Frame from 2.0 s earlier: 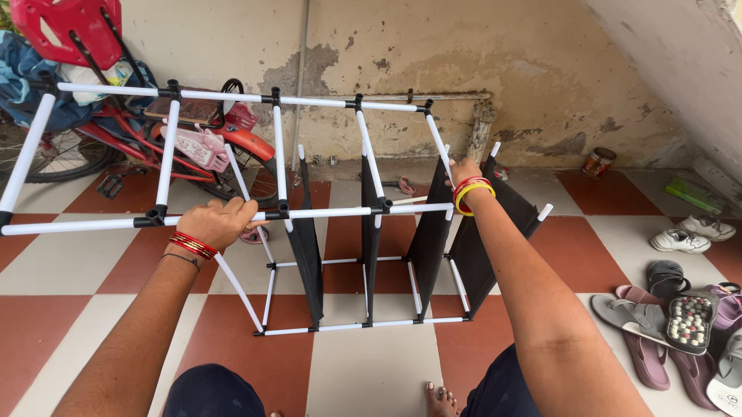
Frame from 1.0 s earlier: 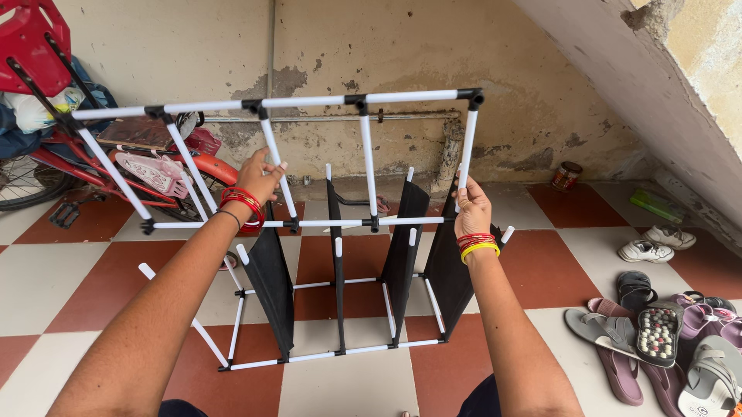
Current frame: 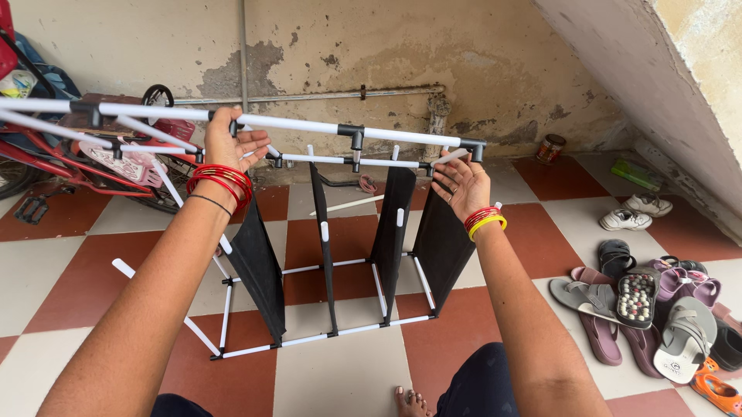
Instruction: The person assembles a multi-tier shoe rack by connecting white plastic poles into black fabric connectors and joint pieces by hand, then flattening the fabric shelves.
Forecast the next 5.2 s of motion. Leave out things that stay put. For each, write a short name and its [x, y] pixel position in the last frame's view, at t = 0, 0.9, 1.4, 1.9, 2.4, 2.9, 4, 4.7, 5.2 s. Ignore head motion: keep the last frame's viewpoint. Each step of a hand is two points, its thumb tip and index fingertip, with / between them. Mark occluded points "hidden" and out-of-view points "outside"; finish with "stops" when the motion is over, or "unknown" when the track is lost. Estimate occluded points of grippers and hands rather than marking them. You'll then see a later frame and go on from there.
white ladder-shaped pole frame with black connectors: [261, 144] [326, 146] [324, 152] [322, 157] [326, 163] [327, 160] [328, 160] [325, 165] [324, 170]
left hand: [233, 105]/[247, 117] [332, 179]/[328, 168] [337, 186]/[332, 174] [335, 191]/[330, 178] [342, 191]/[335, 180] [344, 191]/[335, 179] [343, 192]/[335, 180] [342, 194]/[332, 180] [341, 201]/[333, 188]
right hand: [474, 157]/[444, 155] [484, 161]/[485, 151] [478, 162]/[476, 149] [476, 167]/[474, 154] [518, 164]/[489, 188] [496, 177]/[488, 190] [492, 178]/[493, 193] [457, 222]/[465, 216] [396, 212]/[403, 205]

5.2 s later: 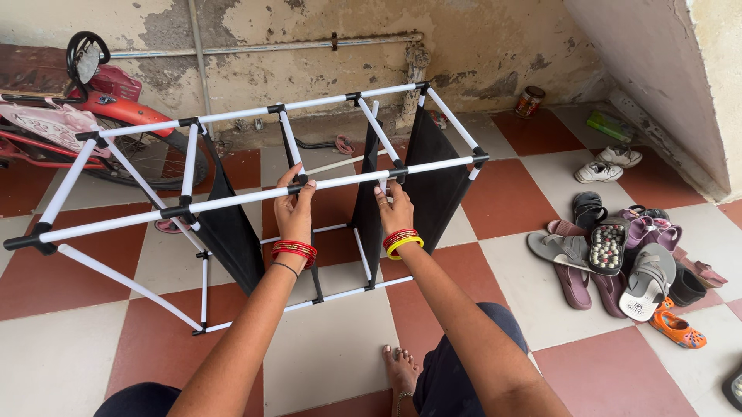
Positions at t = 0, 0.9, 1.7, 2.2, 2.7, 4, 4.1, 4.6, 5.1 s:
white ladder-shaped pole frame with black connectors: [291, 145] [277, 179] [277, 175] [283, 175] [286, 174] [279, 177] stops
left hand: [313, 181]/[303, 165] [303, 227]/[296, 215] [299, 223]/[294, 213] [307, 224]/[304, 214] [312, 224]/[309, 215] [298, 227]/[293, 216] stops
right hand: [377, 189]/[385, 180] [365, 251]/[374, 228] [398, 132]/[391, 144] [364, 141]/[371, 144] [372, 142]/[372, 135] [367, 234]/[377, 217] [372, 230]/[376, 224] [383, 238]/[387, 233] [400, 237]/[397, 217]

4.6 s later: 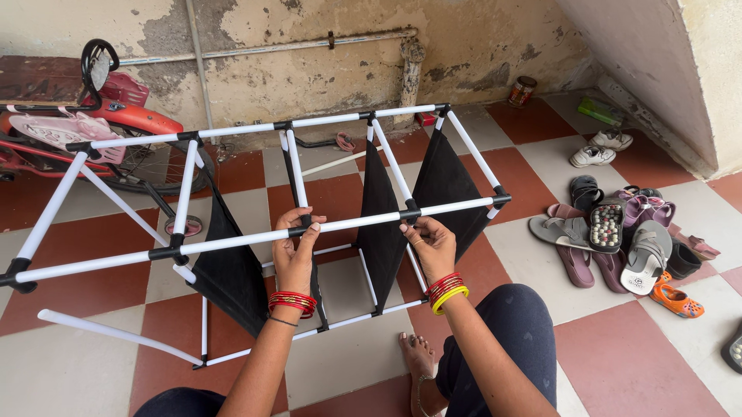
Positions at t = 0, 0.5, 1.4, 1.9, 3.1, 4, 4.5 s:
left hand: [317, 223]/[312, 212] [321, 224]/[313, 213] [320, 223]/[313, 211] [322, 226]/[313, 214] [294, 233]/[282, 224] [427, 153]/[436, 152] [430, 136]/[424, 130]
right hand: [402, 228]/[405, 224] [420, 226]/[414, 207] [421, 205]/[413, 208] [405, 229]/[409, 217] [438, 204]/[437, 217] [468, 139]/[473, 124] [471, 148]/[465, 128]

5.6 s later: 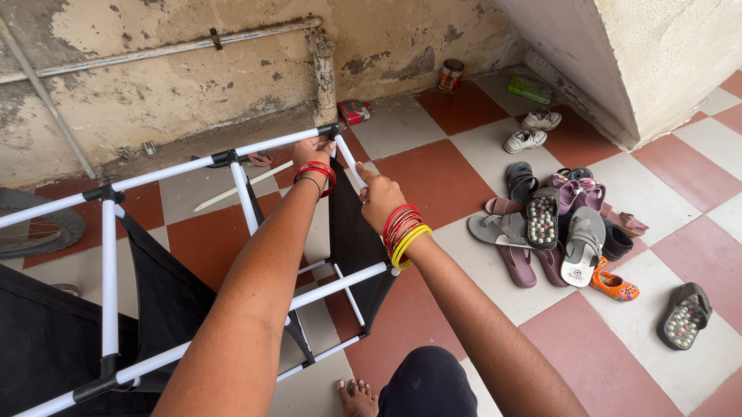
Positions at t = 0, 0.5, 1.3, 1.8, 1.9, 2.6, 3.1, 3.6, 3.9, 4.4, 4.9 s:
white ladder-shaped pole frame with black connectors: [109, 278] [108, 278] [133, 263] [136, 270] [136, 271] [146, 247] [145, 247] [146, 262] [161, 245] [177, 236] [179, 233]
left hand: [334, 144]/[331, 138] [327, 153]/[330, 149] [234, 132]/[240, 128] [239, 153]/[238, 157] [240, 155]/[239, 161] [210, 153]/[218, 134] [104, 249]/[105, 243] [81, 392]/[72, 380] [162, 414]/[158, 415] [202, 331]/[196, 315] [219, 318]/[217, 310]
right hand: [368, 192]/[358, 161] [367, 193]/[359, 165] [377, 197]/[362, 158] [382, 200]/[363, 160] [382, 200]/[363, 160] [378, 193]/[362, 155] [300, 210]/[292, 182] [176, 363]/[150, 343] [199, 335]/[172, 319] [222, 319]/[206, 310] [225, 314]/[212, 301]

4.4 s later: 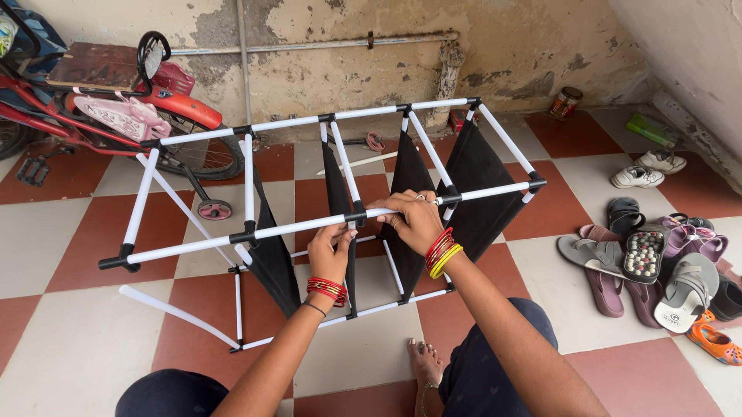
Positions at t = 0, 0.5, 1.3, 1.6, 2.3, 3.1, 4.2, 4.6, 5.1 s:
left hand: [353, 231]/[350, 220] [360, 229]/[358, 224] [317, 208]/[329, 212] [316, 168]/[323, 164] [326, 132]/[324, 131] [331, 135]/[330, 130] [330, 108]/[330, 120] [328, 108]/[335, 124] [325, 111]/[328, 121]
right hand: [379, 218]/[369, 209] [378, 217]/[370, 207] [346, 182]/[352, 175] [340, 185]/[359, 160] [345, 184]/[353, 163] [346, 184]/[355, 160] [348, 183]/[356, 158] [348, 183]/[356, 158] [346, 180]/[355, 164]

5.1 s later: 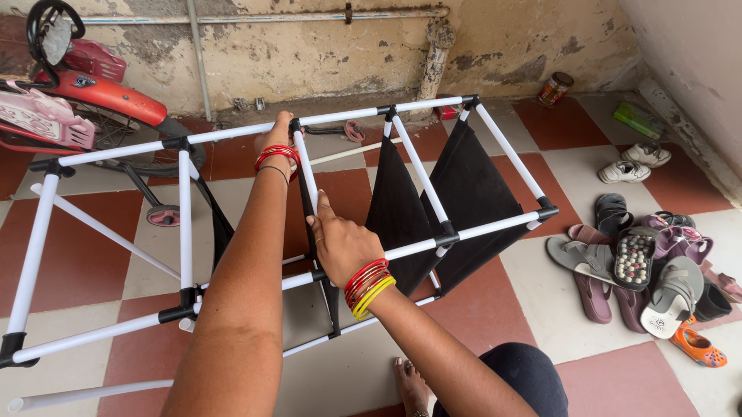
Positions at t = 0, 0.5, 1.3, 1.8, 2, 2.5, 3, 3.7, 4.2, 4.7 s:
white ladder-shaped pole frame with black connectors: [310, 190] [311, 184] [304, 199] [297, 191] [297, 192] [296, 194] [296, 188] [313, 210] [305, 211] [334, 191]
left hand: [289, 113]/[294, 125] [286, 106]/[292, 130] [347, 140]/[363, 122] [372, 123]/[386, 106] [372, 118]/[387, 110] [373, 129]/[385, 116] [365, 138]/[381, 114] [223, 198]/[255, 168] [123, 310]/[130, 279] [219, 338]/[197, 325]
right hand: [314, 221]/[326, 195] [314, 214]/[322, 184] [394, 184]/[408, 159] [398, 182]/[420, 157] [400, 185]/[420, 159] [404, 184]/[423, 159] [403, 183]/[414, 158] [393, 199]/[391, 184] [254, 286]/[250, 274] [313, 250]/[310, 251]

